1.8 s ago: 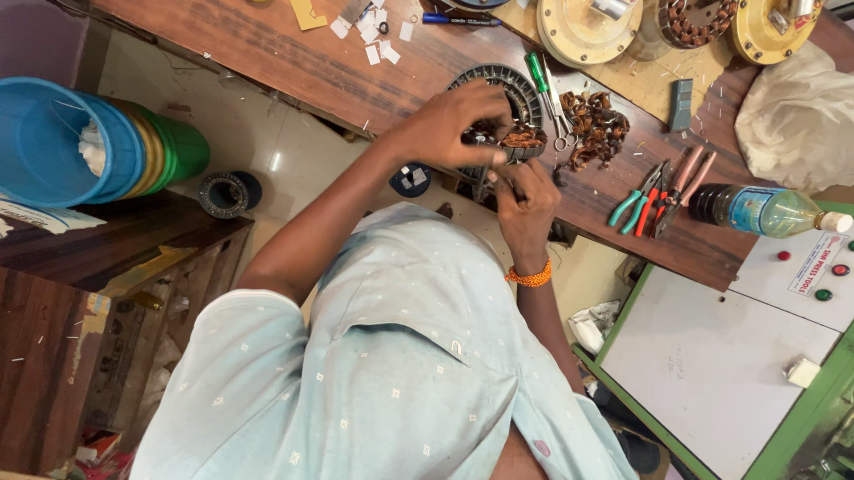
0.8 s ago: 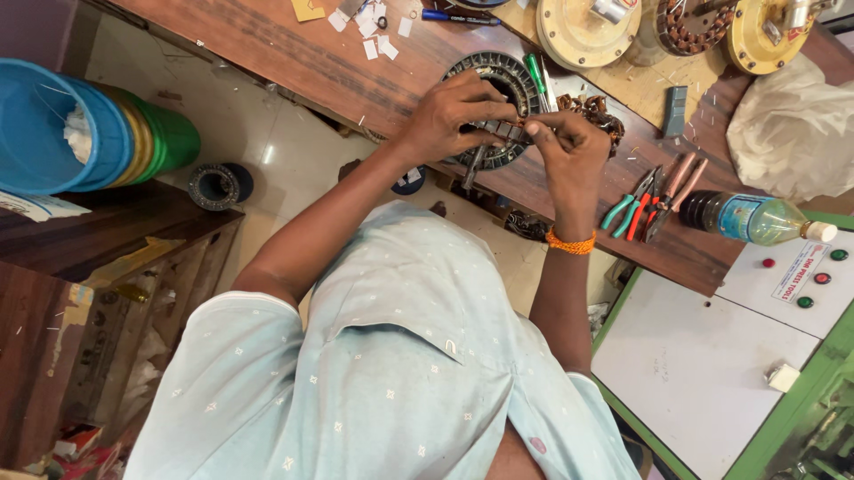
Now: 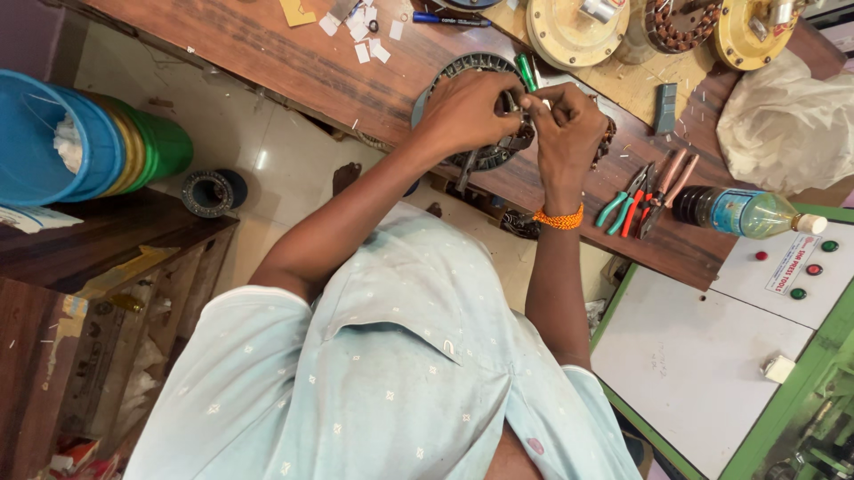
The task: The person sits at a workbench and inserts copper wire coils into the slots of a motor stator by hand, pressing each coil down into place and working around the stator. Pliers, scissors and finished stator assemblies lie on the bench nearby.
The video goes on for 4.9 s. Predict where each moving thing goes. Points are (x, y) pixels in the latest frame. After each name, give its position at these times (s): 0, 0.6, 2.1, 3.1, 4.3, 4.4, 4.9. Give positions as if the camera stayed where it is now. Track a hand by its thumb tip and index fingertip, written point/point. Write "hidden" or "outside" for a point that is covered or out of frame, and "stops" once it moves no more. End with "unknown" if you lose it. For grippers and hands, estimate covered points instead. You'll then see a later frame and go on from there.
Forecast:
thin copper wire: (519, 103) (485, 142) (510, 124) (474, 161) (514, 117) (505, 126) (470, 164)
left hand: (516, 121)/(517, 99) (487, 127)/(489, 123) (500, 152)/(485, 122) (490, 142)/(492, 127) (502, 128)/(501, 118) (489, 126)/(494, 123) (482, 150)/(483, 130)
right hand: (525, 95)/(538, 101) (486, 149)/(497, 151) (516, 119)/(521, 125) (475, 169)/(476, 166) (520, 109)/(526, 113) (513, 122)/(521, 128) (468, 169)/(472, 168)

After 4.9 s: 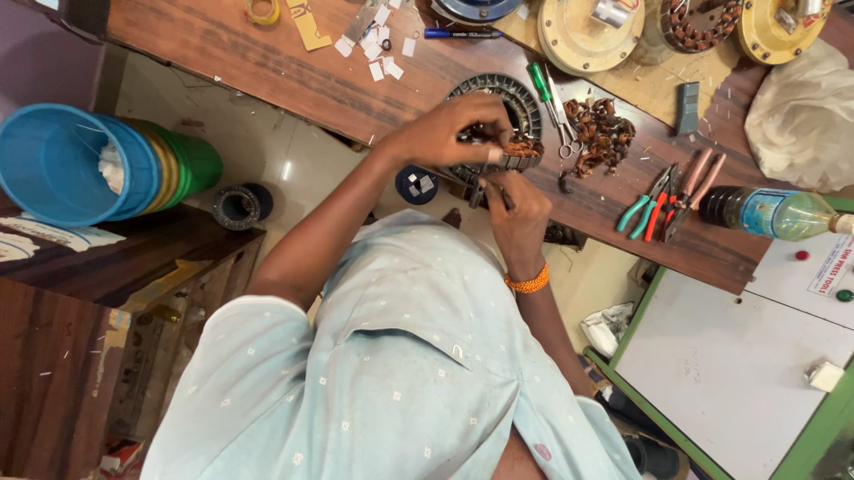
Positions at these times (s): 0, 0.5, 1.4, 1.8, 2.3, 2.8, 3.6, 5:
motor stator with copper coils: (504, 151) (508, 150) (486, 144) (505, 148) stops
thin copper wire: (486, 173) (529, 162) (508, 120) (495, 158) (504, 183) (521, 152) (518, 139) (529, 124)
left hand: (497, 159)/(497, 139) (503, 170)/(505, 138) (506, 126)/(508, 123) (506, 143)/(510, 137) (505, 179)/(515, 142) (501, 172)/(512, 144) (503, 139)/(507, 135) (526, 134)/(518, 118)
right hand: (484, 178)/(488, 177) (537, 164)/(543, 164) (517, 118)/(526, 116) (498, 172)/(505, 168) (510, 186)/(515, 185) (527, 153)/(534, 154) (527, 137)/(539, 137) (533, 123)/(535, 122)

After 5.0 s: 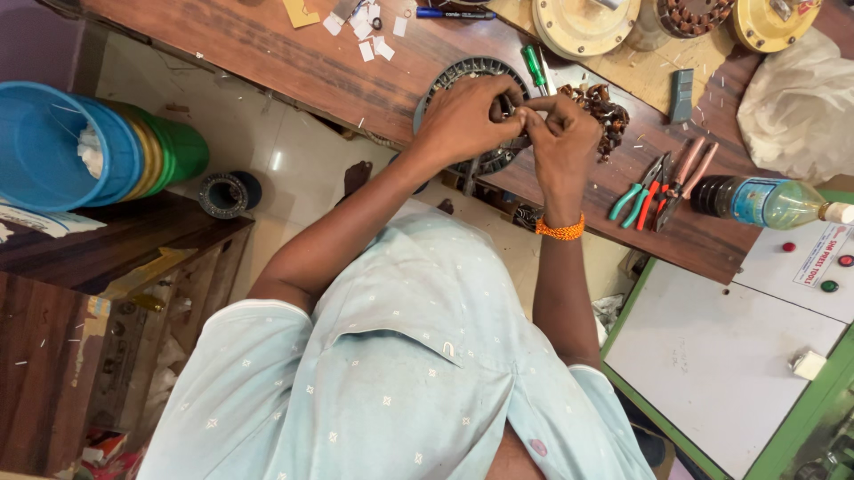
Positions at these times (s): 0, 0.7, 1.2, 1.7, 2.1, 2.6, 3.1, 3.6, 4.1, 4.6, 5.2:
thin copper wire: (522, 111) (477, 165) (512, 158) (510, 118) (507, 115) (484, 176) (519, 154) (521, 106) (490, 136) (499, 169) (519, 122)
left hand: (519, 120)/(510, 104) (489, 141)/(490, 129) (490, 165)/(499, 134) (512, 147)/(505, 99) (504, 127)/(496, 120) (485, 166)/(496, 135) (499, 160)/(520, 128) (524, 125)/(517, 100) (495, 116)/(504, 115) (496, 161)/(499, 126) (519, 140)/(504, 111)
right hand: (525, 109)/(528, 108) (477, 173)/(483, 174) (520, 162)/(524, 160) (516, 113)/(522, 110) (512, 112)/(522, 117) (483, 176)/(489, 175) (526, 154)/(532, 152) (525, 100)/(537, 104) (491, 148)/(503, 146) (502, 173)/(510, 172) (527, 118)/(534, 114)

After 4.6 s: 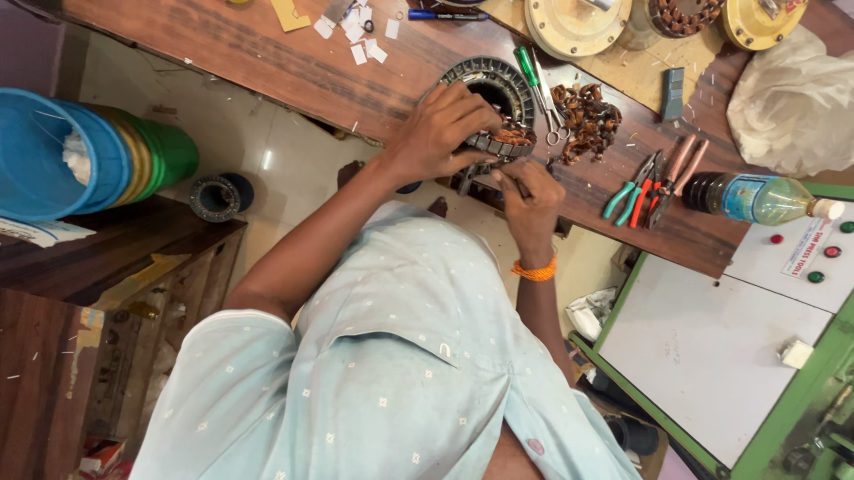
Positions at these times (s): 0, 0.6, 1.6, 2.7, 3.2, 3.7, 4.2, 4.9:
thin copper wire: (494, 169) (513, 122) (485, 171) (513, 113) (471, 164) (517, 153) (520, 113) (470, 155)
left hand: (491, 162)/(494, 127) (514, 141)/(498, 111) (486, 166)/(497, 130) (498, 118)/(499, 111) (482, 147)/(480, 124) (486, 157)/(490, 126) (510, 123)/(502, 105) (477, 136)/(480, 127)
right hand: (497, 173)/(504, 172) (521, 118)/(528, 113) (488, 168)/(490, 166) (520, 108)/(529, 108) (469, 167)/(476, 168) (521, 155)/(529, 154) (526, 105)/(534, 103) (470, 167)/(477, 166)

